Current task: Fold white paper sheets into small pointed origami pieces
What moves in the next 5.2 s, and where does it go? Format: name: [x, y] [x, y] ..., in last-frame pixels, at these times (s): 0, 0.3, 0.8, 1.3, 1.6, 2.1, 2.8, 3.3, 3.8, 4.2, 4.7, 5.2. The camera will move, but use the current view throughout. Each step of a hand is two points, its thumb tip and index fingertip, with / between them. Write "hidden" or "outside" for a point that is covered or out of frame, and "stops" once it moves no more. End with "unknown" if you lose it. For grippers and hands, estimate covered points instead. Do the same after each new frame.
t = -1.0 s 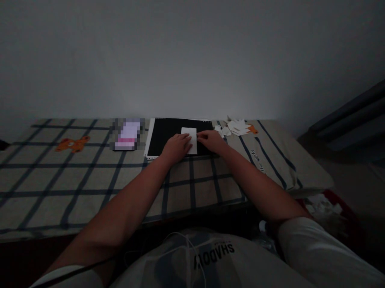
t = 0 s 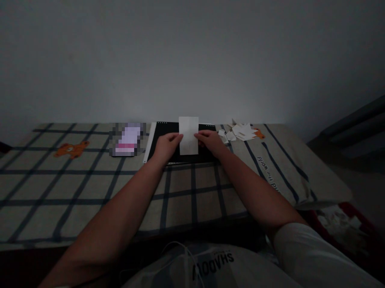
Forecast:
white paper sheet: [189, 136] [187, 133] [187, 133] [189, 125] [188, 127] [186, 134] [190, 140] [189, 144] [187, 141] [185, 140] [186, 141] [190, 143]
right hand: [194, 135]/[193, 138] [194, 133]/[194, 136] [196, 131]/[194, 133] [196, 129]/[194, 132] [194, 132]/[194, 131] [194, 135]/[192, 130] [194, 134]/[192, 134] [192, 136]/[191, 137] [193, 134]/[192, 136] [193, 133]/[192, 135] [193, 134]/[194, 139] [194, 134]/[193, 135]

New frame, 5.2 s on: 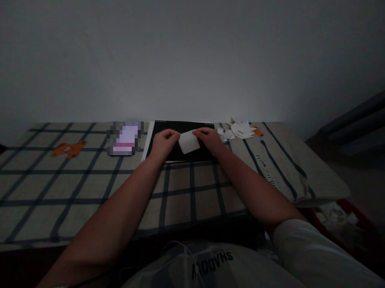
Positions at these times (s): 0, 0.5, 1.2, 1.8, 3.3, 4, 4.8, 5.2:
white paper sheet: [189, 142] [187, 140] [186, 146] [184, 149] [185, 150] [184, 148] [189, 147] [189, 149]
left hand: [180, 134]/[180, 136] [182, 135]/[182, 136] [185, 136]/[184, 137] [184, 138]/[184, 139] [187, 141]/[186, 142] [186, 140]/[184, 142] [187, 137]/[186, 138] [186, 140]/[185, 141]
right hand: [192, 132]/[192, 134] [192, 133]/[190, 134] [189, 138]/[187, 139] [188, 141]/[187, 143] [190, 142]/[189, 142] [193, 141]/[194, 141] [190, 136]/[190, 139] [189, 140]/[189, 141]

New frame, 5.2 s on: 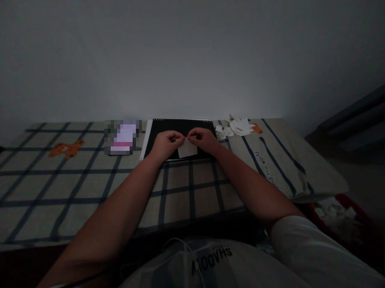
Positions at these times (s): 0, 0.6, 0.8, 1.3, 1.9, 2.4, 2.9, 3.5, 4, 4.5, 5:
white paper sheet: [188, 147] [189, 148] [189, 147] [190, 143] [187, 144] [178, 139] [179, 138] [179, 138] [180, 136] [182, 140] [184, 141]
left hand: [184, 138]/[184, 139] [185, 139]/[185, 140] [185, 139]/[185, 140] [180, 135]/[182, 130] [182, 135]/[182, 136] [175, 130]/[176, 131] [179, 134]/[178, 130] [179, 133]/[179, 129] [176, 132]/[177, 130] [180, 135]/[181, 130] [182, 136]/[183, 131]
right hand: [188, 138]/[187, 139] [190, 139]/[187, 140] [192, 138]/[187, 138] [197, 134]/[188, 129] [191, 134]/[185, 127] [186, 146]/[181, 139] [188, 145]/[183, 139] [188, 146]/[183, 139] [190, 137]/[188, 139] [189, 140]/[186, 140] [190, 135]/[187, 136]

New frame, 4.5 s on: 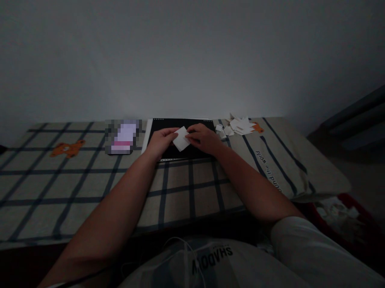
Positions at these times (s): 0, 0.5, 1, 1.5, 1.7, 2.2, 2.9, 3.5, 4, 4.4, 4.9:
white paper sheet: [182, 139] [183, 140] [184, 139] [185, 140] [184, 141] [186, 143] stops
left hand: [179, 134]/[181, 130] [182, 136]/[183, 131] [183, 135]/[184, 129] [182, 137]/[183, 132] [182, 136]/[182, 132] [185, 138]/[186, 134] [185, 138]/[185, 136] [185, 138]/[185, 136] [184, 139]/[185, 138] [184, 140]/[185, 140] [184, 137]/[185, 138]
right hand: [189, 139]/[186, 140] [190, 134]/[187, 135] [192, 131]/[190, 132] [192, 131]/[190, 133] [189, 135]/[188, 136] [190, 134]/[187, 134] [190, 134]/[190, 135] [190, 134]/[190, 134] [190, 134]/[189, 135] stops

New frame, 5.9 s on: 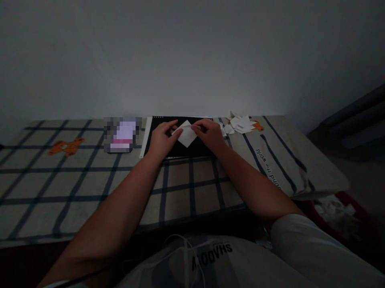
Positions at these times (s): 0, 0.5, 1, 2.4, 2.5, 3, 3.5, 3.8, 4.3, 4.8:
white paper sheet: [186, 134] [184, 129] [182, 131] [185, 131] [185, 131] [184, 126] [182, 126] [185, 127] [183, 125] [184, 129]
left hand: [182, 130]/[180, 123] [176, 125]/[172, 120] [180, 132]/[177, 121] [179, 133]/[175, 124] [177, 132]/[174, 124] [171, 127]/[170, 120] stops
right hand: [192, 127]/[192, 129] [194, 132]/[192, 131] [188, 134]/[191, 136] [189, 130]/[188, 131] [189, 130]/[188, 131] [196, 125]/[195, 127] [199, 124]/[198, 126] [200, 123]/[200, 125] [199, 127]/[196, 122] [200, 125]/[198, 120]

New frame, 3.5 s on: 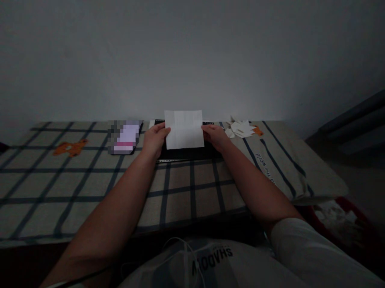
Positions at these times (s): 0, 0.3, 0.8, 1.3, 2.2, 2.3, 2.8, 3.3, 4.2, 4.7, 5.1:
white paper sheet: [184, 130] [187, 130] [185, 128] [186, 132] [188, 135] [188, 137] [185, 155] [185, 157] [184, 156] [186, 152] [191, 141]
left hand: [171, 130]/[170, 124] [172, 129]/[171, 125] [172, 129]/[171, 124] [173, 129]/[172, 125] [176, 130]/[172, 133] [177, 132]/[172, 135] [187, 143]/[187, 145] [189, 145]/[188, 148] [188, 145]/[186, 148] [187, 142]/[185, 146] [181, 138]/[179, 142]
right hand: [201, 127]/[199, 129] [201, 127]/[201, 129] [200, 130]/[198, 126] [202, 129]/[199, 124] [200, 127]/[202, 128] [199, 129]/[201, 129] [191, 140]/[193, 141] [189, 143]/[189, 144] [192, 138]/[191, 141] [191, 134]/[194, 139] [200, 126]/[202, 132]

